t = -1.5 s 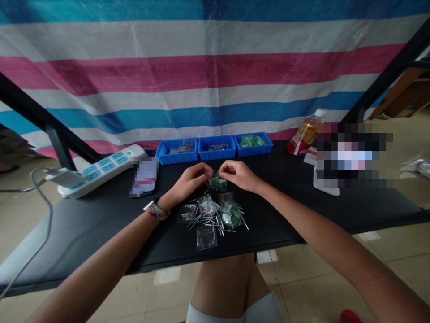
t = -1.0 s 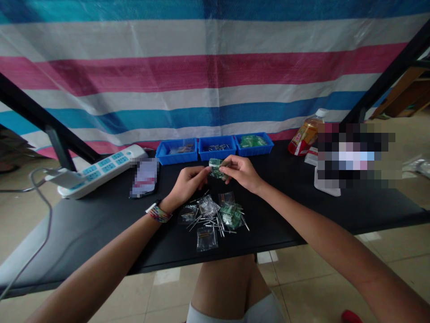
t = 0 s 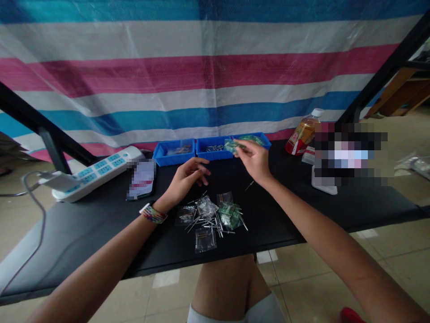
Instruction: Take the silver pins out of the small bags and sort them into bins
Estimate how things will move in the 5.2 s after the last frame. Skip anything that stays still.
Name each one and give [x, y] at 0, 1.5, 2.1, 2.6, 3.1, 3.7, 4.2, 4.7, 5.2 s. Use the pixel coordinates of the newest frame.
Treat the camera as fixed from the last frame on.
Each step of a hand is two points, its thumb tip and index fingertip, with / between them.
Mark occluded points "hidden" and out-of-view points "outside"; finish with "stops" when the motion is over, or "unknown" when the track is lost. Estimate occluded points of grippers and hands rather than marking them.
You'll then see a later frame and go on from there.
small clear bag of metal parts: [224, 198] [218, 179] [213, 178] [213, 166] [182, 147] hidden hidden hidden hidden
small clear bag of metal parts: [206, 207] [206, 207] [206, 207] [206, 207] [206, 207] [206, 207] [213, 171] [210, 176] [210, 173]
left hand: [208, 169]/[209, 163] [215, 176]/[214, 171] [210, 168]/[204, 185] [208, 168]/[208, 167] [175, 151]/[174, 145] [188, 160]/[188, 157] [215, 176]/[209, 182] [210, 175]/[205, 186] [208, 169]/[204, 190]
right hand: [236, 149]/[233, 145] [217, 172]/[217, 166] [214, 175]/[217, 173] [218, 172]/[210, 172] [220, 173]/[212, 171] [206, 201]/[200, 194] [215, 171]/[216, 164] [210, 178]/[213, 174] [213, 174]/[212, 175]

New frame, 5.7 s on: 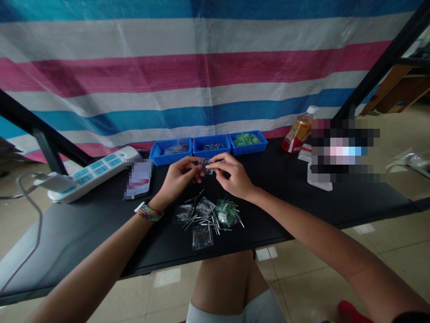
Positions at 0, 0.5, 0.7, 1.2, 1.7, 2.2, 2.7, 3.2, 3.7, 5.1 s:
small clear bag of metal parts: [207, 167] [175, 149] [181, 147] hidden hidden hidden hidden hidden hidden hidden
silver pin: hidden hidden hidden [204, 182] [208, 170] [208, 168] hidden hidden hidden hidden
left hand: [204, 167]/[203, 165] [174, 148]/[174, 148] [175, 151]/[177, 148] [193, 164]/[193, 166] [204, 172]/[201, 176] [204, 171]/[201, 168] [197, 166]/[197, 163] [197, 165]/[197, 164] [205, 171]/[203, 182] [202, 171]/[202, 176]
right hand: [217, 170]/[205, 171] [215, 178]/[206, 179] [209, 186]/[198, 190] [211, 183]/[206, 180] [212, 172]/[212, 166] [213, 167]/[216, 166] [216, 174]/[209, 175] [212, 183]/[204, 188] [210, 176]/[206, 172] [213, 167]/[218, 167]

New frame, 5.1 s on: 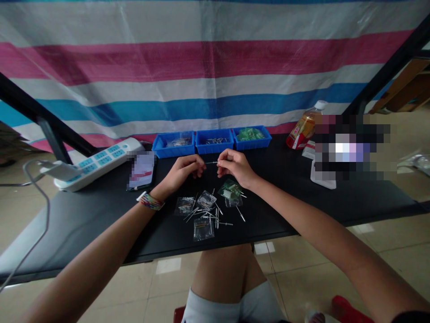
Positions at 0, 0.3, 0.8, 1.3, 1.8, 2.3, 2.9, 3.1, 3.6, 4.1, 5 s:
small bag of green parts: [230, 190] [230, 190] [229, 190] [217, 172] [211, 165] [210, 163] [214, 158] [246, 135] [245, 134] hidden hidden
left hand: [204, 164]/[204, 169] [202, 163]/[202, 168] [204, 165]/[203, 169] [211, 169]/[211, 167] [212, 165]/[202, 169] [204, 156]/[210, 168] [212, 163]/[210, 162] [204, 160]/[206, 159] [203, 162]/[205, 163] [204, 160]/[206, 159] [207, 163]/[208, 163]
right hand: [215, 161]/[220, 161] [225, 150]/[224, 142] [230, 190]/[225, 184] [218, 173]/[220, 164] [212, 166]/[217, 165] [216, 165]/[210, 169] [217, 153]/[222, 154] [251, 134]/[247, 132] [247, 145]/[246, 143] [223, 174]/[220, 176] [219, 165]/[221, 164]

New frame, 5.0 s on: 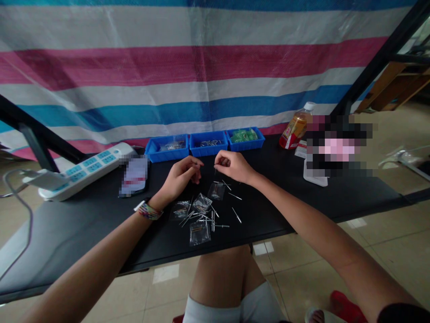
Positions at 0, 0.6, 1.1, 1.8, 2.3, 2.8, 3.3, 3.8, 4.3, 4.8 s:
silver pin: [215, 170] [207, 165] [207, 165] [207, 165] [227, 166] [222, 168] [208, 173] [210, 167] [207, 164] [207, 164]
right hand: [214, 168]/[216, 167] [210, 164]/[214, 163] [211, 167]/[216, 164] [211, 164]/[215, 162] [231, 147]/[228, 146] [221, 178]/[226, 175] [213, 173]/[214, 174] [209, 170]/[214, 168] stops

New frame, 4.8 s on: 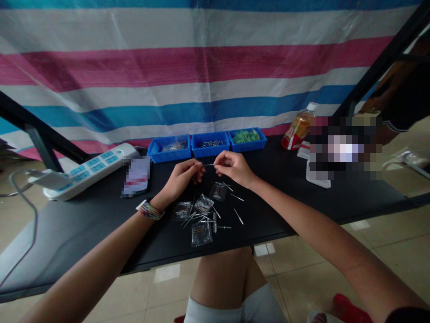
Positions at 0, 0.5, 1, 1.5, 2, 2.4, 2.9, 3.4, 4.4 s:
silver pin: [209, 165] [211, 165] [218, 146] hidden hidden hidden hidden hidden hidden
silver pin: hidden hidden hidden [219, 179] [213, 170] [213, 173] [213, 168] [213, 168] hidden
left hand: [204, 164]/[204, 172] [206, 169]/[204, 171] [202, 167]/[203, 169] [203, 168]/[204, 170] [209, 169]/[209, 177] [212, 170]/[209, 178] [210, 169]/[208, 175] [211, 173]/[206, 174] [198, 165]/[198, 164]
right hand: [213, 168]/[216, 166] [214, 166]/[218, 163] [224, 151]/[222, 151] [230, 187]/[229, 186] [218, 174]/[219, 171] [215, 175]/[218, 172] [217, 170]/[221, 167] [215, 169]/[220, 165] [224, 173]/[219, 176]

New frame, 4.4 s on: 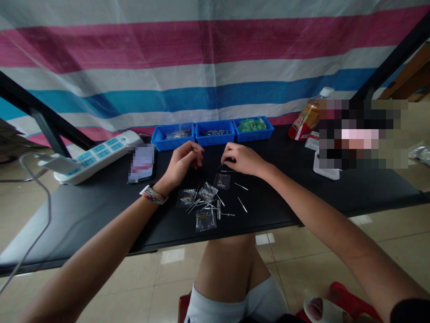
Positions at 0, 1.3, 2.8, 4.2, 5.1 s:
silver pin: [220, 167] [215, 157] hidden hidden hidden
silver pin: [226, 171] [226, 171] [224, 171] [215, 157] [216, 156]
left hand: [203, 152]/[202, 152] [213, 160]/[208, 163] [207, 158]/[207, 155] [214, 160]/[208, 161] [214, 160]/[207, 158]
right hand: [229, 163]/[224, 165] [217, 158]/[221, 154] [226, 172]/[223, 169] [216, 157]/[221, 155] [217, 157]/[222, 155]

